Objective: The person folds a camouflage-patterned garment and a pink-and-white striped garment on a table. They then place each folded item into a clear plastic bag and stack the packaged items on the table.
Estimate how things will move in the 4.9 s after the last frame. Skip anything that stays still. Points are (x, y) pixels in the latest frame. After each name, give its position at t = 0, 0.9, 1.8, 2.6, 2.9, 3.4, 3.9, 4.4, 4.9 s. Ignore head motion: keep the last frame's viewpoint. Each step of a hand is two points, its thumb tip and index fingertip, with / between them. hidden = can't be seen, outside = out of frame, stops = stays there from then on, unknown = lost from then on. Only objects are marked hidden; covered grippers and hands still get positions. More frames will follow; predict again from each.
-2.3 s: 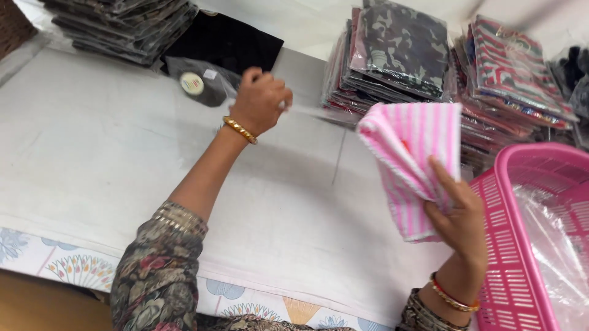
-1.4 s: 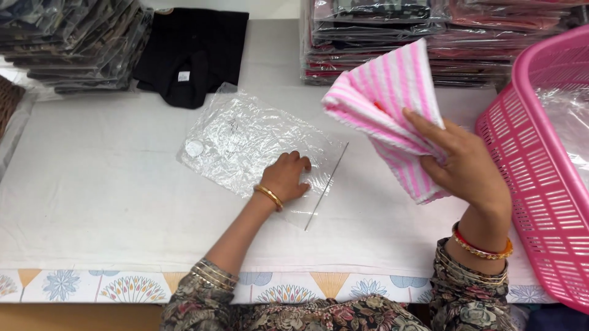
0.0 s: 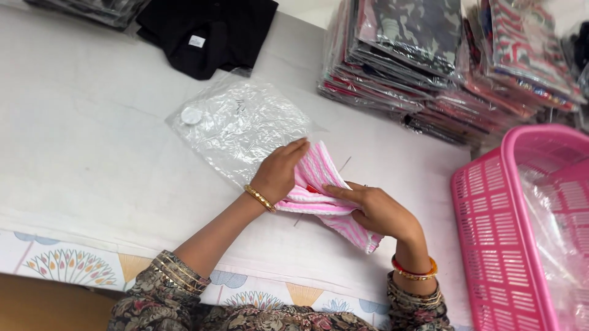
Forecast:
pink-and-white striped garment: (327, 195) (322, 179) (316, 161) (308, 130) (312, 139) (313, 144) (315, 134) (314, 137) (314, 143)
clear plastic bag: (253, 143) (254, 126) (298, 114) (300, 120) (308, 122) (308, 120) (309, 116) (307, 117) (310, 124)
left hand: (287, 162)/(304, 142) (302, 173)/(325, 147) (321, 214)/(327, 201) (319, 237)/(321, 197) (321, 236)/(325, 196) (321, 237)/(324, 203) (312, 251)/(327, 205) (307, 249)/(324, 206) (305, 250)/(323, 210)
right hand: (355, 213)/(323, 188) (349, 200)/(329, 165) (341, 182)/(333, 152) (331, 144)/(327, 112) (326, 170)/(319, 133) (316, 202)/(306, 167) (311, 187)/(296, 161) (323, 162)/(318, 137) (303, 158)/(311, 122)

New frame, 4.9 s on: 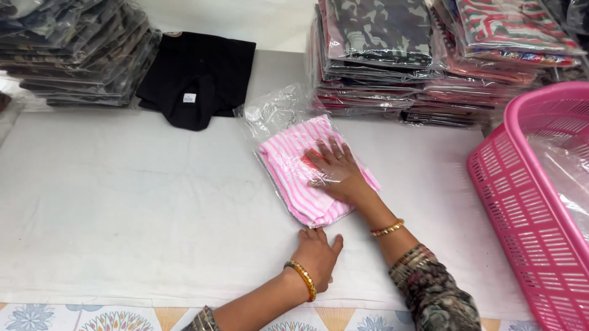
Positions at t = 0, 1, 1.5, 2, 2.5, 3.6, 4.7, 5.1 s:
pink-and-white striped garment: (313, 171) (310, 169) (315, 168) (307, 174) (307, 178) (288, 186) (282, 173) (285, 169)
clear plastic bag: (304, 154) (313, 160) (313, 159) (305, 167) (301, 171) (288, 179) (279, 171) (286, 178)
left hand: (327, 280)/(336, 235) (330, 290)/(342, 242) (336, 301)/(347, 255) (297, 236)/(286, 196) (293, 251)/(282, 212) (267, 244)/(253, 203) (291, 209)/(305, 188) (291, 205)/(304, 183)
right hand: (306, 189)/(305, 152) (296, 192)/(289, 159) (303, 191)/(295, 157) (297, 199)/(289, 165) (295, 207)/(289, 169) (274, 234)/(269, 193) (283, 219)/(272, 185) (277, 199)/(266, 163)

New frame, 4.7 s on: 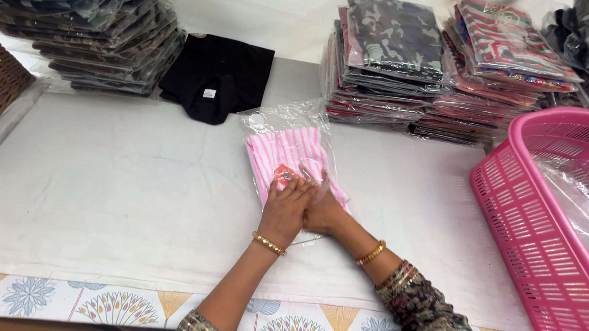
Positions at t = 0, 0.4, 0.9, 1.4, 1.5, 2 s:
pink-and-white striped garment: (293, 170) (296, 167) (302, 167) (299, 162) (297, 155) (298, 154)
clear plastic bag: (291, 167) (297, 175) (304, 175) (300, 170) stops
left hand: (301, 205)/(315, 184) (301, 201)/(315, 179) (303, 205)/(322, 184) (310, 201)/(328, 177) (314, 202)/(330, 177) (321, 226)/(318, 183)
right hand: (291, 215)/(282, 181) (286, 196)/(278, 160) (285, 174)/(287, 144) (261, 172)/(257, 147) (259, 165)/(256, 140) (296, 185)/(292, 153)

